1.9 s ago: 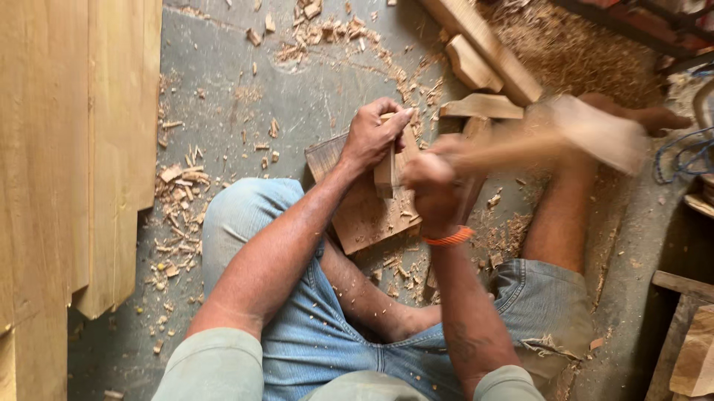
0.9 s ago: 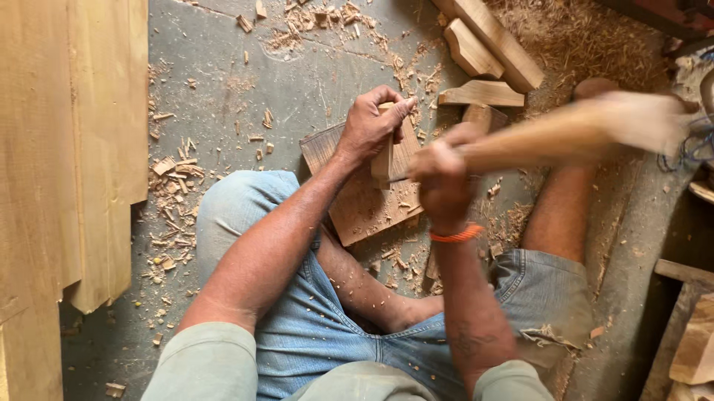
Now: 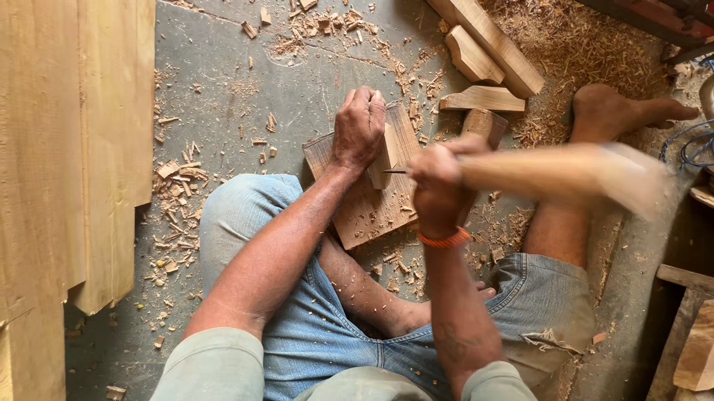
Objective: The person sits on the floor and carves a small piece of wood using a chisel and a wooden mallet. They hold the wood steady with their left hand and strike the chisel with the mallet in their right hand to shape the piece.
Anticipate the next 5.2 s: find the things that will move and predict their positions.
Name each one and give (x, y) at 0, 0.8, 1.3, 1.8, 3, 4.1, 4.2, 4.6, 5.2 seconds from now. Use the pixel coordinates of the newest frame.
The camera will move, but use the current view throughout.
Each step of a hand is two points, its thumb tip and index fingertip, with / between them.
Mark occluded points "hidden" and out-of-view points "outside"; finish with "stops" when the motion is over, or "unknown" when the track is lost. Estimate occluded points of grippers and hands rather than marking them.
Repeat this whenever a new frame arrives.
wooden-handled chisel: (513, 170) (534, 173) (492, 142) (546, 168) (455, 172) (553, 156) (527, 160) (546, 171) (544, 157)
small carved wooden piece: (380, 154) (383, 157) (385, 152) (382, 154) (398, 152) (393, 159) (394, 163) stops
left hand: (377, 96)/(376, 103) (376, 98)/(376, 108) (379, 96)/(381, 103) (379, 99)/(377, 107) (387, 101)/(385, 105) (400, 119)/(414, 118) (400, 118)/(412, 118) (401, 123)/(415, 120) (402, 124)/(416, 121)
right hand: (441, 148)/(453, 150) (457, 150)/(467, 157) (459, 133)/(461, 140) (460, 148)/(469, 154) (409, 160)/(412, 170) (476, 152)/(486, 154) (470, 146)/(481, 148) (473, 150)/(479, 151) (482, 134)/(490, 144)

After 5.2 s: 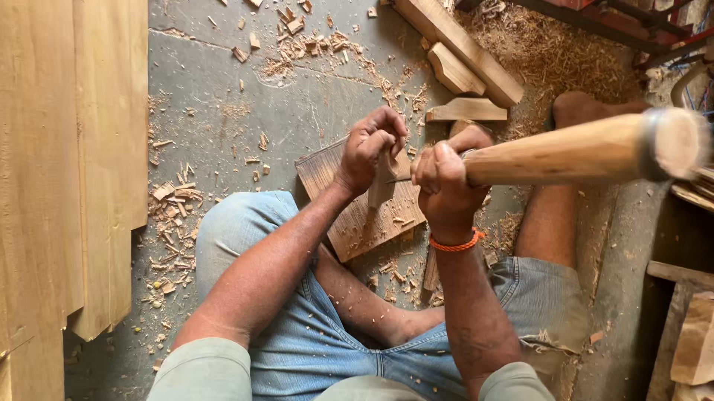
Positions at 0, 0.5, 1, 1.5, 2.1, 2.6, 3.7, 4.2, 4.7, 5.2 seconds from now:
wooden-handled chisel: (519, 160) (550, 173) (506, 159) (527, 171) (477, 173) (551, 175) (554, 182) (547, 171) (530, 172) (555, 194)
left hand: (386, 135)/(399, 131) (384, 137)/(396, 133) (382, 132)/(393, 132) (382, 133)/(393, 131) (382, 129)/(391, 129) (391, 114)/(400, 130) (400, 123)/(407, 142) stops
right hand: (459, 142)/(468, 150) (468, 146)/(467, 166) (450, 146)/(460, 155) (453, 159)/(463, 162) (427, 167)/(433, 175) (486, 162)/(491, 162) (464, 163)/(471, 166) (475, 160)/(480, 160) (462, 151)/(477, 152) (453, 168)/(457, 170)

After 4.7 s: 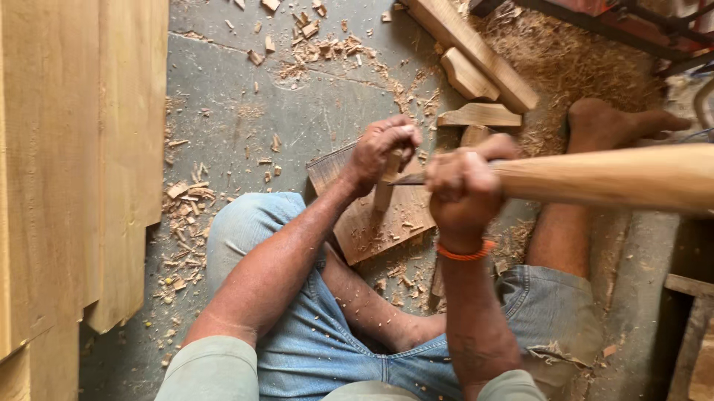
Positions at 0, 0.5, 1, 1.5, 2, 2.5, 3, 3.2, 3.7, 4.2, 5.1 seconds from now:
wooden-handled chisel: (541, 178) (567, 201) (474, 183) (556, 191) (536, 191) (463, 183) (527, 208) (463, 181) (472, 229) (470, 237) (504, 233)
small carved wooden piece: (387, 178) (389, 176) (387, 179) (389, 172) (385, 173) (387, 175) (385, 167) (385, 171) (370, 160) (315, 31) (426, 97)
left hand: (409, 125)/(415, 143) (409, 126)/(415, 145) (416, 130)/(418, 144) (404, 120)/(412, 137) (403, 119)/(410, 136) (407, 118)/(412, 136) (400, 118)/(408, 136) (401, 115)/(407, 131) (360, 100)/(365, 108) (325, 93)/(326, 88) (401, 105)/(411, 89)
right hand: (471, 156)/(487, 157) (462, 172)/(467, 175) (443, 178)/(450, 175) (467, 174)/(476, 177) (465, 180)/(474, 178) (425, 175)/(428, 180) (449, 193)/(454, 191) (431, 191)/(438, 194) (431, 212)/(435, 218) (430, 222)/(432, 227) (467, 216)/(465, 222)

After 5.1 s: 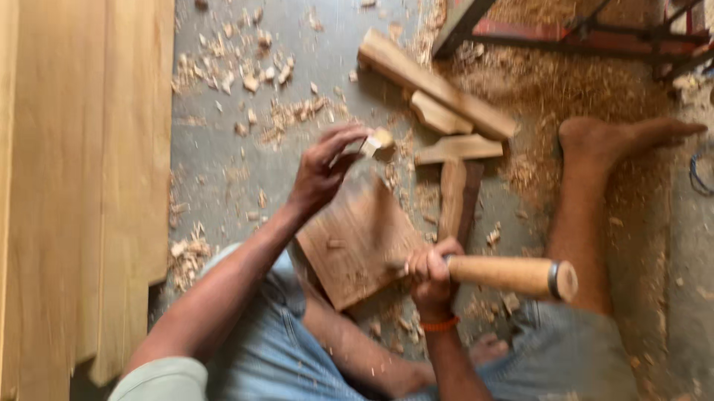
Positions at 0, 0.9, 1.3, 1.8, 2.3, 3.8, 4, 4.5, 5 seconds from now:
wooden-handled chisel: (477, 271) (464, 267) (461, 258) (462, 258) (466, 225) (460, 283) (464, 295) (459, 266) (461, 248)
small carved wooden piece: (376, 145) (341, 237) (356, 254) (350, 231) (348, 213) (316, 168) stops
small carved wooden piece: (459, 149) (459, 149) (459, 149) (459, 149) (459, 149) (453, 156) (444, 156) (380, 193) (350, 189)
left hand: (354, 156)/(359, 141) (337, 189)/(390, 195) (356, 218)/(402, 203) (344, 185)/(386, 185) (348, 193)/(345, 186) (415, 168)/(416, 147) (406, 161)/(409, 151) (383, 206)/(371, 179) (368, 183)/(349, 163)
right hand: (433, 255)/(435, 261) (420, 251)/(424, 257) (414, 246)/(419, 250) (417, 244)/(422, 249) (421, 222)/(426, 230) (419, 265)/(423, 270) (422, 275)/(424, 280) (415, 250)/(419, 259) (416, 239)/(424, 245)

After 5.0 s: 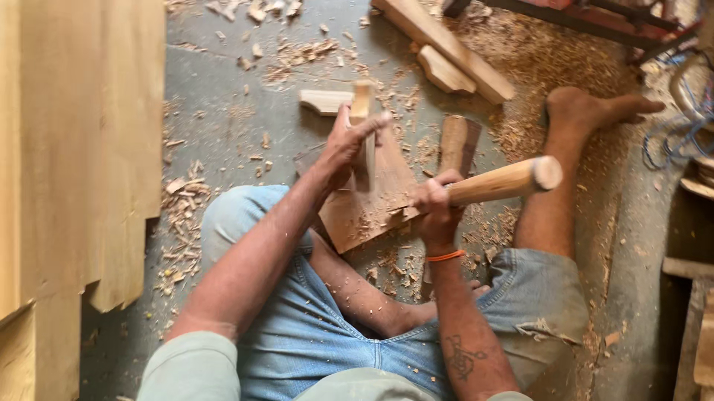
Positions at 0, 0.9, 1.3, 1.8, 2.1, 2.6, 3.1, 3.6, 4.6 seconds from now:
wooden-handled chisel: (471, 189) (491, 153) (474, 156) (489, 149) (491, 141) (427, 125) (492, 139) (414, 145) (497, 154)
small carved wooden piece: (363, 131) (364, 142) (363, 145) (367, 147) (366, 148) (365, 152) (366, 150) (369, 155) (372, 147)
left hand: (380, 127)/(355, 107) (364, 114)/(357, 95) (365, 117)/(358, 98) (368, 115)/(361, 91) (369, 117)/(363, 95) (373, 118)/(369, 93) (375, 125)/(372, 102) (377, 123)/(376, 99) (380, 102)/(369, 81)
right hand: (429, 182)/(435, 188) (413, 145)/(414, 140) (397, 149)/(404, 144) (407, 139)/(410, 145) (402, 141)/(411, 158) (396, 145)/(402, 160) (405, 147)/(412, 151) (400, 143)/(405, 155) (427, 155)/(433, 163)

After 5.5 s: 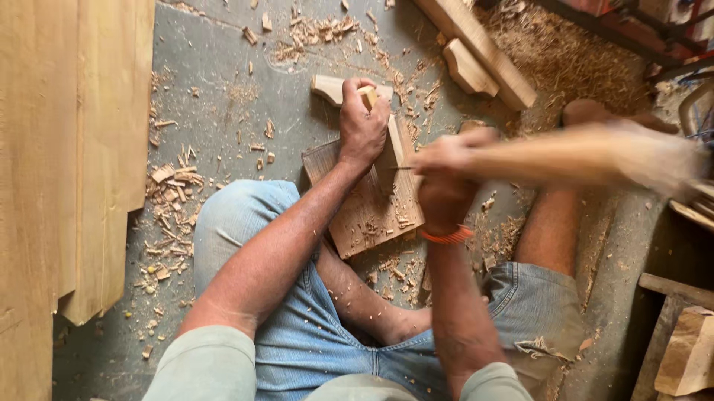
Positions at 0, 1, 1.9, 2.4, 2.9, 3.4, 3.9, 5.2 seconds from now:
wooden-handled chisel: (524, 157) (528, 152) (508, 150) (505, 178) (490, 180) (488, 196) (477, 195) (592, 217)
small carved wooden piece: (386, 140) (392, 149) (393, 146) (395, 149) (389, 146) (373, 148) (367, 153) (397, 163)
left hand: (382, 96)/(371, 84) (393, 99)/(384, 90) (398, 102)/(388, 92) (395, 98)/(388, 89) (393, 102)/(381, 88) (363, 112)/(386, 90) (392, 114)/(371, 81) (418, 110)/(418, 131)
right hand: (460, 140)/(469, 149) (461, 131)/(473, 140) (451, 160)/(456, 167) (453, 157)/(456, 168) (437, 175)/(442, 182) (449, 181)/(452, 190) (440, 183)/(446, 193) (520, 186)/(517, 183)

